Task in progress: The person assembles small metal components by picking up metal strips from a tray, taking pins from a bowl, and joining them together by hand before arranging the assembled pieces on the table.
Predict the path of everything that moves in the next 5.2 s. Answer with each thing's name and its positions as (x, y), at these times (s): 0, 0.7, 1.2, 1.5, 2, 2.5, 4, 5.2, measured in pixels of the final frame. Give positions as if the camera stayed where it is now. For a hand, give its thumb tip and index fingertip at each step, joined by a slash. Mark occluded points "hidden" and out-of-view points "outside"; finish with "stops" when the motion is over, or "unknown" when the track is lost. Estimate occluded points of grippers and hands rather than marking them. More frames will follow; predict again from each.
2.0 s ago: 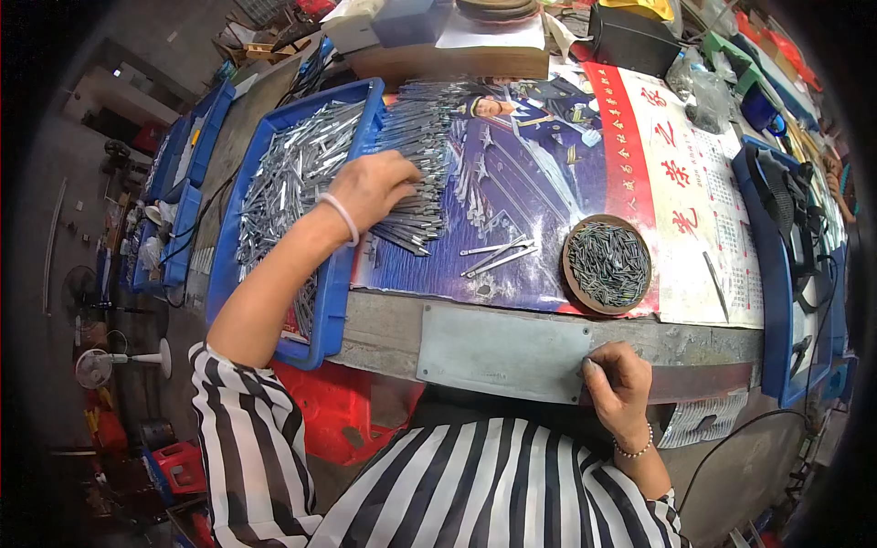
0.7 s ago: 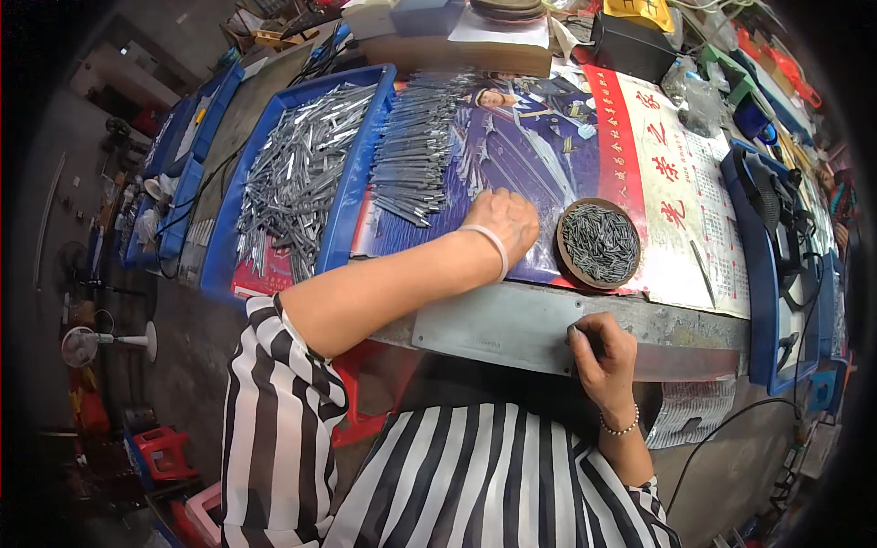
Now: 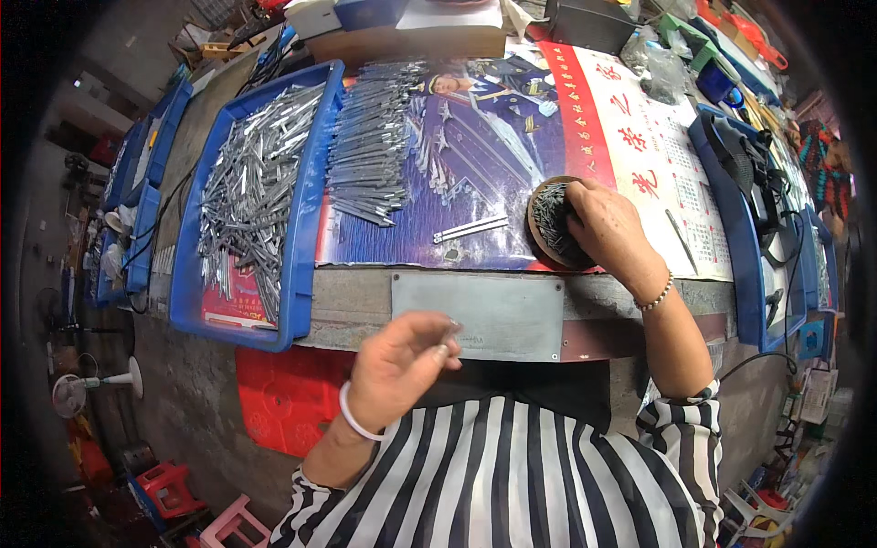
thin silver metal strip: (451, 333) (522, 333) (526, 336) (528, 340) (528, 343) (527, 349) (502, 342) hidden
small dark metal pin: hidden (592, 185) (582, 205) (587, 205) (553, 295) (538, 346) (516, 332) hidden
left hand: (441, 351)/(451, 325) (514, 348)/(525, 328) (515, 349)/(526, 333) (519, 351)/(529, 334) (514, 354)/(523, 342) (515, 359)/(522, 347) (489, 355)/(496, 340) (450, 220)/(458, 202)
right hand: (575, 215)/(576, 199) (598, 180)/(593, 185) (584, 209)/(583, 210) (598, 207)/(595, 213) (561, 298)/(555, 301) (552, 343)/(553, 326) (561, 301)/(563, 319) (557, 330)/(566, 329)

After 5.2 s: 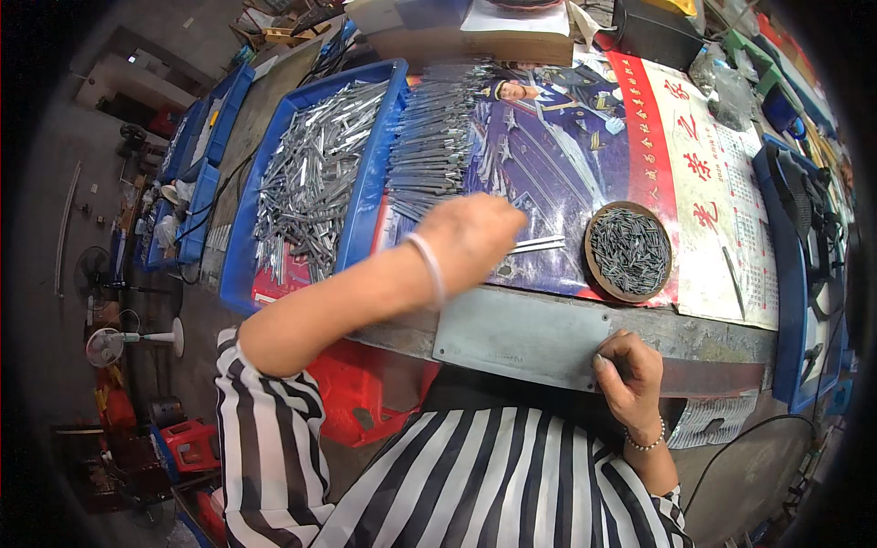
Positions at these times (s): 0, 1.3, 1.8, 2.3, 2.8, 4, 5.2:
thin silver metal strip: (536, 248) (530, 388) (552, 380) (564, 376) (563, 381) (555, 377) hidden
small dark metal pin: hidden hidden (642, 238) (607, 323) (583, 354) (568, 361) hidden
left hand: (503, 236)/(513, 218) (519, 401)/(528, 380) (540, 393)/(553, 373) (551, 396)/(562, 374) (548, 395)/(559, 379) (540, 391)/(552, 381) (506, 229)/(520, 216)
right hand: (595, 360)/(604, 360) (641, 247)/(645, 235) (646, 247)/(644, 239) (608, 332)/(604, 323) (584, 360)/(580, 357) (581, 349)/(577, 355) (606, 336)/(609, 336)

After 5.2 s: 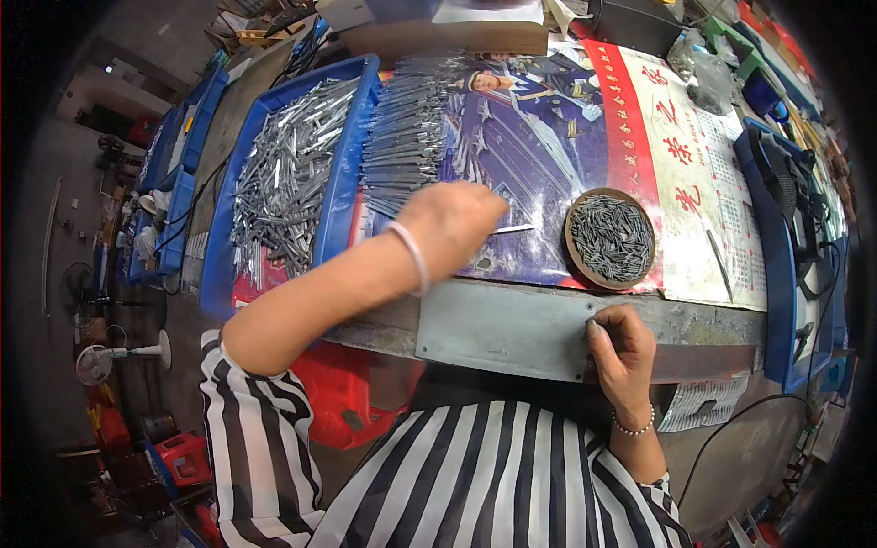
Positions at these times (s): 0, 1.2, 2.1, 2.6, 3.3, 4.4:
thin silver metal strip: (510, 229) (504, 373) (538, 380) (540, 386) (535, 391) (535, 361)
small dark metal pin: hidden hidden (575, 344) (549, 364) (540, 382) (546, 351)
left hand: (484, 223)/(498, 209) (491, 385)/(509, 367) (531, 392)/(537, 378) (531, 398)/(534, 387) (526, 401)/(534, 395) (524, 374)/(535, 362)
right hand: (591, 327)/(595, 327) (620, 229)/(624, 220) (578, 348)/(576, 351) (551, 368)/(558, 373) (542, 375)/(554, 381) (604, 330)/(595, 346)

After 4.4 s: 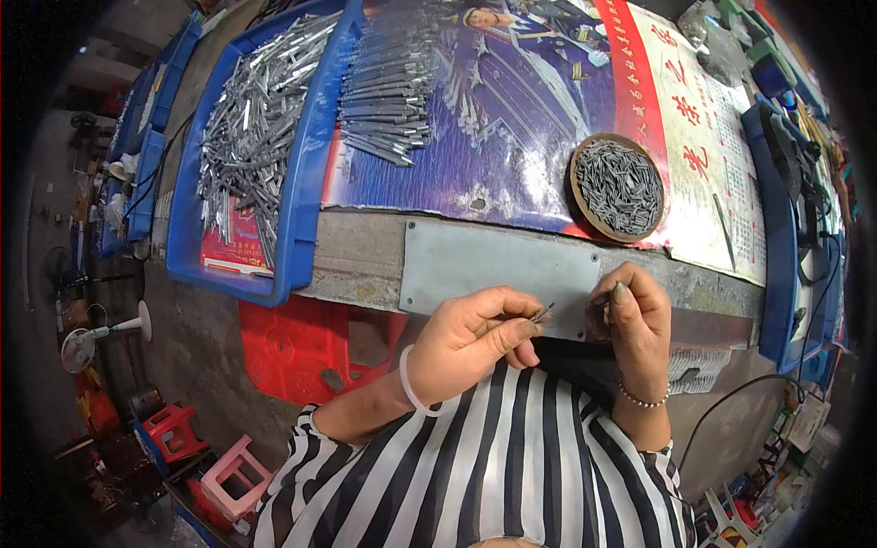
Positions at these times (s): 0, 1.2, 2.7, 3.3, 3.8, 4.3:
thin silver metal strip: hidden hidden (256, 279) (291, 263) (533, 314) (553, 352)
left hand: (526, 331)/(537, 317) (232, 158)/(231, 143) (243, 296)/(251, 280) (230, 292)/(231, 285) (469, 323)/(479, 310) (528, 361)/(541, 346)
right hand: (615, 286)/(602, 303) (607, 307)/(610, 309) (613, 302)/(614, 306) (572, 324)/(582, 310) (617, 289)/(605, 269) (574, 305)/(573, 311)

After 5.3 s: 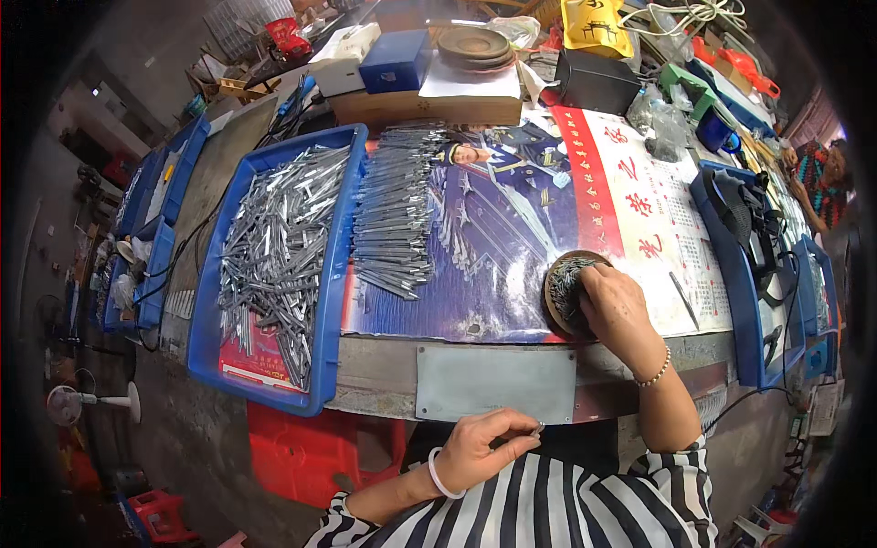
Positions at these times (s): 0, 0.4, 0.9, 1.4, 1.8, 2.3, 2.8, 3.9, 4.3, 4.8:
thin silver metal strip: (534, 433) (535, 421) (542, 425) (536, 419) (534, 421) (526, 420) (527, 425) (456, 408) hidden hidden
small dark metal pin: hidden (589, 284) (553, 399) (547, 409) (547, 416) (541, 418) (536, 421) (465, 401) hidden hidden
left hand: (531, 442)/(532, 426) (532, 434)/(532, 424) (536, 439)/(534, 426) (530, 435)/(527, 421) (526, 437)/(525, 422) (518, 432)/(520, 419) (520, 437)/(519, 423) (443, 420)/(447, 408) (379, 260)/(382, 244) (389, 222)/(387, 213)
right hand: (587, 296)/(590, 288) (595, 290)/(595, 289) (560, 402)/(553, 399) (557, 411)/(551, 403) (557, 415)/(559, 401) (553, 424)/(549, 409) (536, 422)/(539, 404) (536, 230)/(537, 220) (585, 381)/(596, 365) (578, 414)/(581, 401)

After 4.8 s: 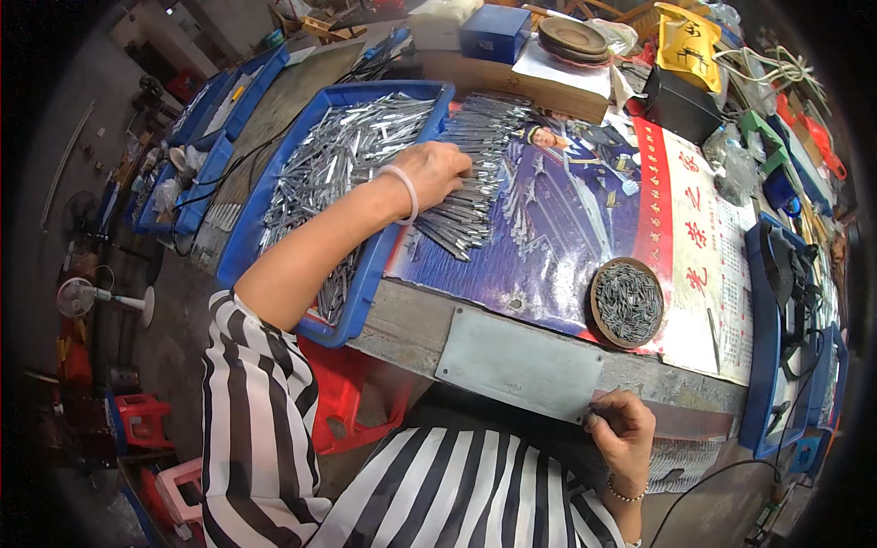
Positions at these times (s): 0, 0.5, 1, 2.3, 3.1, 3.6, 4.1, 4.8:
bunch of silver metal strips: hidden hidden hidden hidden (343, 291) (339, 299) (341, 299) (332, 307)
left hand: (459, 183)/(459, 174) (318, 278)/(317, 266) (316, 287)/(316, 272) (323, 297)/(342, 293) (322, 298)/(334, 294) (320, 307)/(329, 301) (323, 307)/(327, 301) (338, 311)/(358, 297)
right hand: (590, 420)/(596, 409) (602, 407)/(609, 398) (611, 401)/(615, 397) (618, 404)/(621, 395) (607, 402)/(612, 394) (606, 400)/(608, 393) (602, 403)/(608, 395) (606, 395)/(609, 394)

